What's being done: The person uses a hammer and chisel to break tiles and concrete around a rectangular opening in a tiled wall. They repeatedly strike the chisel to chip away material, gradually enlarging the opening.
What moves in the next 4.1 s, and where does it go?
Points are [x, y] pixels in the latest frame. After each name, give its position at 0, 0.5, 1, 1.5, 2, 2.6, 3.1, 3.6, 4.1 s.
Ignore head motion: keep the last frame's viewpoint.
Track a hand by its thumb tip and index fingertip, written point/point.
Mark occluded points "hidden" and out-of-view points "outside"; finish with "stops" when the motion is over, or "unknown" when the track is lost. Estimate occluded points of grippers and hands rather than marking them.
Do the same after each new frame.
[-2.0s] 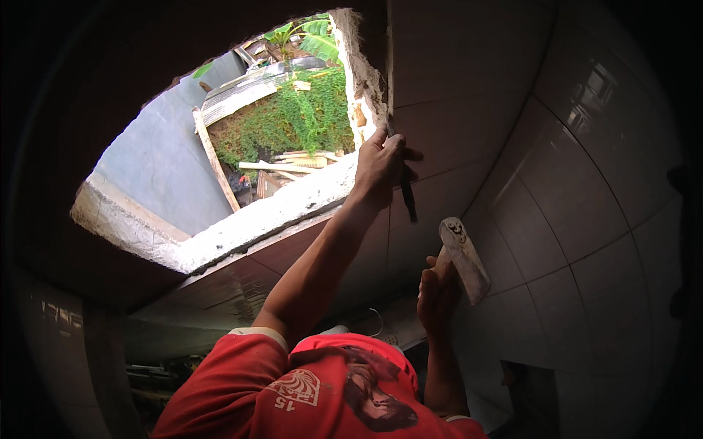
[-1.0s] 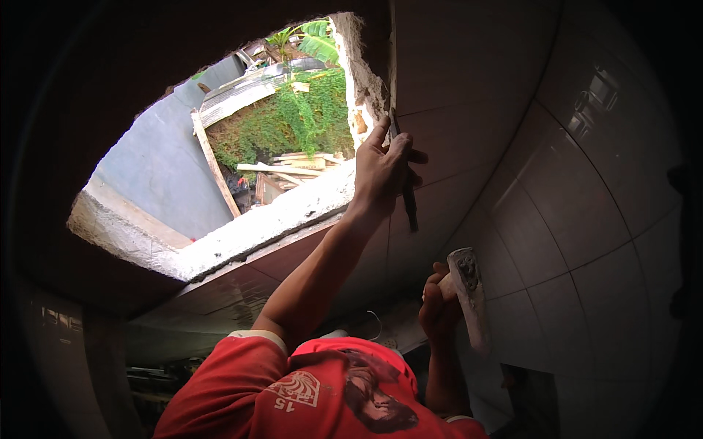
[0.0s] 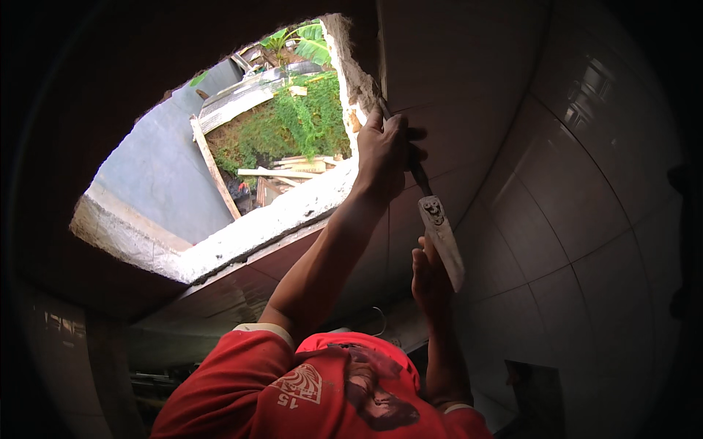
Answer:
steel chisel: [406, 150] [380, 155] [406, 107] [413, 90] [423, 75] [419, 77] [414, 88] [403, 180] [445, 262]
hatchet with wooden handle: [438, 246] [460, 256] [492, 260] [467, 198] [507, 219] [552, 276] [512, 217] [491, 238] [521, 295]
left hand: [403, 114]/[405, 114] [370, 115]/[377, 118] [392, 61]/[405, 67] [400, 50]/[412, 65] [405, 37]/[416, 57] [404, 40]/[414, 58] [398, 44]/[390, 57] [399, 126]/[380, 121] [455, 254]/[431, 232]
right hand: [414, 261]/[425, 250] [426, 256]/[442, 237] [450, 257]/[454, 247] [426, 219]/[434, 210] [502, 257]/[477, 227] [492, 227]/[490, 209] [454, 212]/[453, 196] [459, 246]/[459, 235] [505, 299]/[500, 292]

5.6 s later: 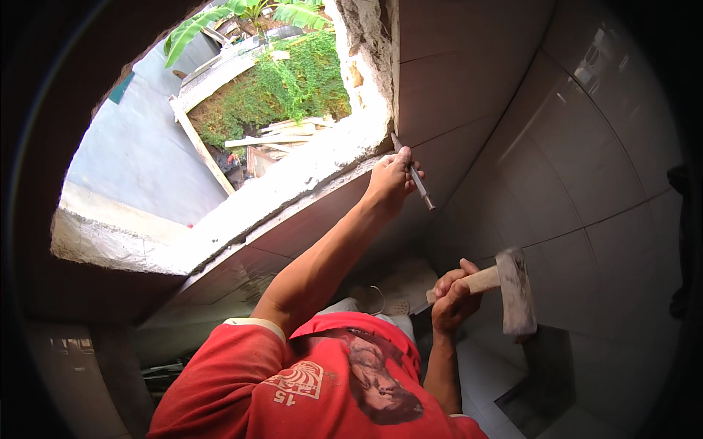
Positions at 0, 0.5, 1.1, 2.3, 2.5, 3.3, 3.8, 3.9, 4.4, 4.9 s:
hatchet with wooden handle: [487, 281] [448, 251] [433, 249] [480, 305] [419, 249] [427, 251] [451, 287] [421, 244] [453, 265] [431, 255]
left hand: [406, 147]/[411, 159] [403, 145]/[409, 159] [410, 147]/[414, 160] [407, 161]/[398, 173] [409, 158]/[403, 169] [408, 156]/[405, 167] [407, 154]/[404, 166] [405, 154]/[401, 167] [408, 151]/[407, 159] [404, 147]/[408, 155]
right hand: [460, 282]/[458, 261] [428, 262]/[427, 244] [415, 253]/[412, 243] [458, 298]/[454, 273] [416, 259]/[402, 251] [411, 257]/[399, 254] [432, 276]/[422, 261] [410, 253]/[397, 250] [431, 267]/[421, 260] [405, 260]/[405, 251]

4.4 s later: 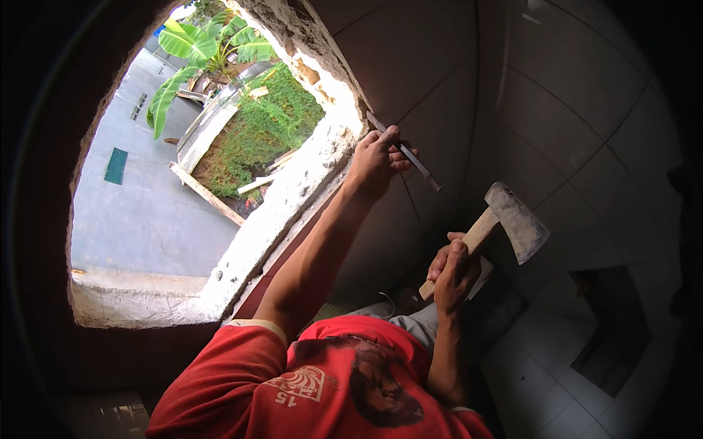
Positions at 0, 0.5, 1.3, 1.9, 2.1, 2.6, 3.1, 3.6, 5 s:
steel chisel: [404, 151] [403, 149] [379, 157] [402, 164] [388, 145] [365, 85] [370, 44] [361, 25] [371, 46]
hatchet with wooden handle: [482, 230] [456, 229] [455, 235] [468, 239] [470, 235] [474, 223] [510, 195] [489, 130] [499, 149]
left hand: [392, 128]/[396, 137] [386, 125]/[395, 131] [359, 132]/[368, 138] [395, 138]/[396, 151] [376, 117]/[384, 129] [334, 45]/[357, 55] [326, 9]/[355, 19] outside/[339, 4] [332, 16]/[351, 25]
right hand: [458, 241]/[447, 237] [429, 243]/[428, 234] [427, 245]/[424, 235] [445, 249]/[441, 243] [448, 247]/[444, 241] [448, 240]/[445, 230] [471, 218]/[471, 203] [449, 169]/[457, 135] [453, 173]/[459, 153]

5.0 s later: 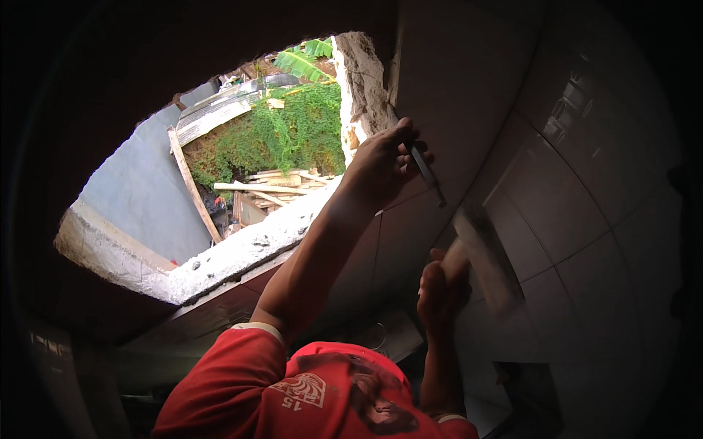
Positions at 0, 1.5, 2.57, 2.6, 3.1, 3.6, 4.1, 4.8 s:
steel chisel: [417, 157] [412, 170] [416, 147] [416, 146] [413, 134] [416, 141] [415, 127] [440, 80]
hatchet with wooden handle: [467, 260] [488, 318] [491, 338] [487, 335] [446, 239] [487, 307] [489, 249] [574, 319]
left hand: [405, 120]/[412, 133] [405, 133]/[413, 148] [407, 103]/[417, 118] [406, 103]/[416, 118] [404, 95]/[412, 111] [400, 98]/[411, 116] [402, 85]/[419, 103] [410, 43]/[428, 62]
right hand: [432, 266]/[440, 253] [439, 302]/[447, 272] [448, 302]/[450, 270] [439, 289]/[443, 262] [428, 253]/[432, 247] [435, 251]/[436, 233] [445, 255]/[453, 243] [551, 312]/[542, 253]

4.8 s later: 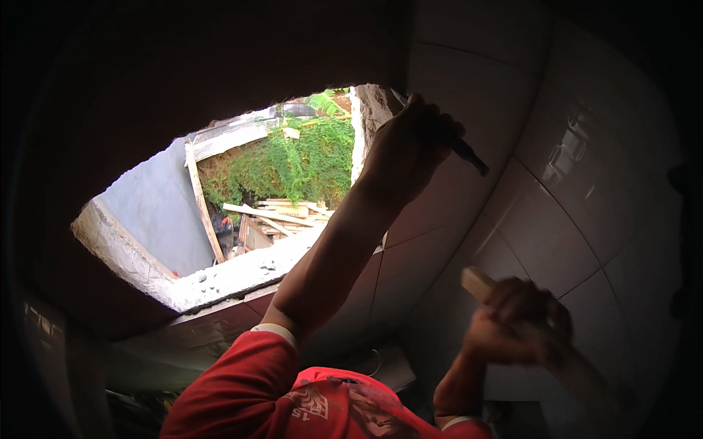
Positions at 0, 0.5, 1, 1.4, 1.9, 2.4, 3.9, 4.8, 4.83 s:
steel chisel: [440, 133] [435, 126] [440, 156] [443, 148] [443, 139] [441, 143] [414, 182] [430, 168] [430, 168]
hatchet with wooden handle: [549, 346] [487, 218] [542, 297] [549, 354] [490, 231] [532, 299] [510, 298] [493, 354] [488, 361]
left hand: [417, 97]/[431, 116] [409, 95]/[428, 108] [423, 120]/[439, 135] [422, 112]/[438, 127] [430, 106]/[443, 127] [422, 106]/[435, 126] [399, 136]/[414, 156] [418, 131]/[425, 150] [418, 132]/[426, 150]
right hand: [527, 339]/[521, 287] [460, 251]/[463, 243] [503, 295]/[493, 264] [525, 352]/[533, 282] [474, 262]/[463, 253] [483, 282]/[482, 269] [463, 285]/[459, 271] [429, 313]/[442, 284] [419, 314]/[436, 286]

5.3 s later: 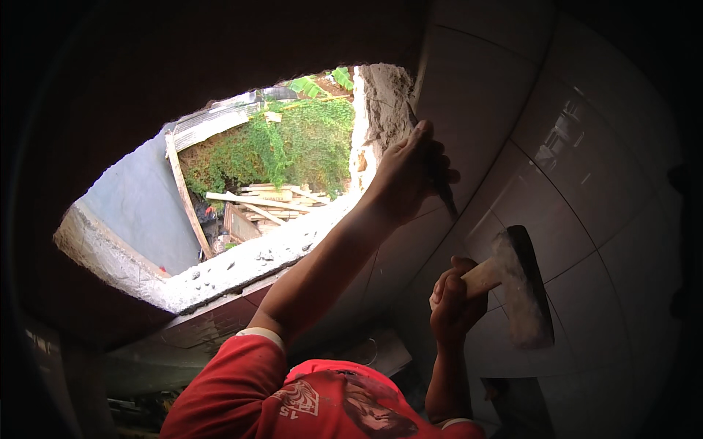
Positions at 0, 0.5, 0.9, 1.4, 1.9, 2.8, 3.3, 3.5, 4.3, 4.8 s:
steel chisel: [433, 165] [428, 170] [422, 165] [428, 164] [405, 169] [414, 174] [405, 191] [413, 192] [416, 175] [420, 155]
hatchet with wooden handle: [494, 279] [502, 315] [456, 296] [450, 272] [470, 279] [434, 269] [456, 295] [446, 292] [474, 313] [482, 334]
left hand: [425, 123]/[434, 145] [424, 127]/[430, 147] [420, 123]/[421, 147] [425, 123]/[424, 142] [398, 127]/[404, 148] [414, 138]/[417, 156] [400, 148]/[404, 169] [412, 155]/[414, 176] [414, 133]/[413, 161] [422, 110]/[411, 144]
right hand: [453, 275]/[453, 267] [452, 303]/[459, 277] [420, 281]/[428, 268] [425, 269]/[430, 261] [432, 276]/[445, 262] [415, 279]/[425, 272] [419, 286]/[430, 279] [414, 292]/[427, 279] [434, 300]/[443, 282] [437, 307]/[446, 290]

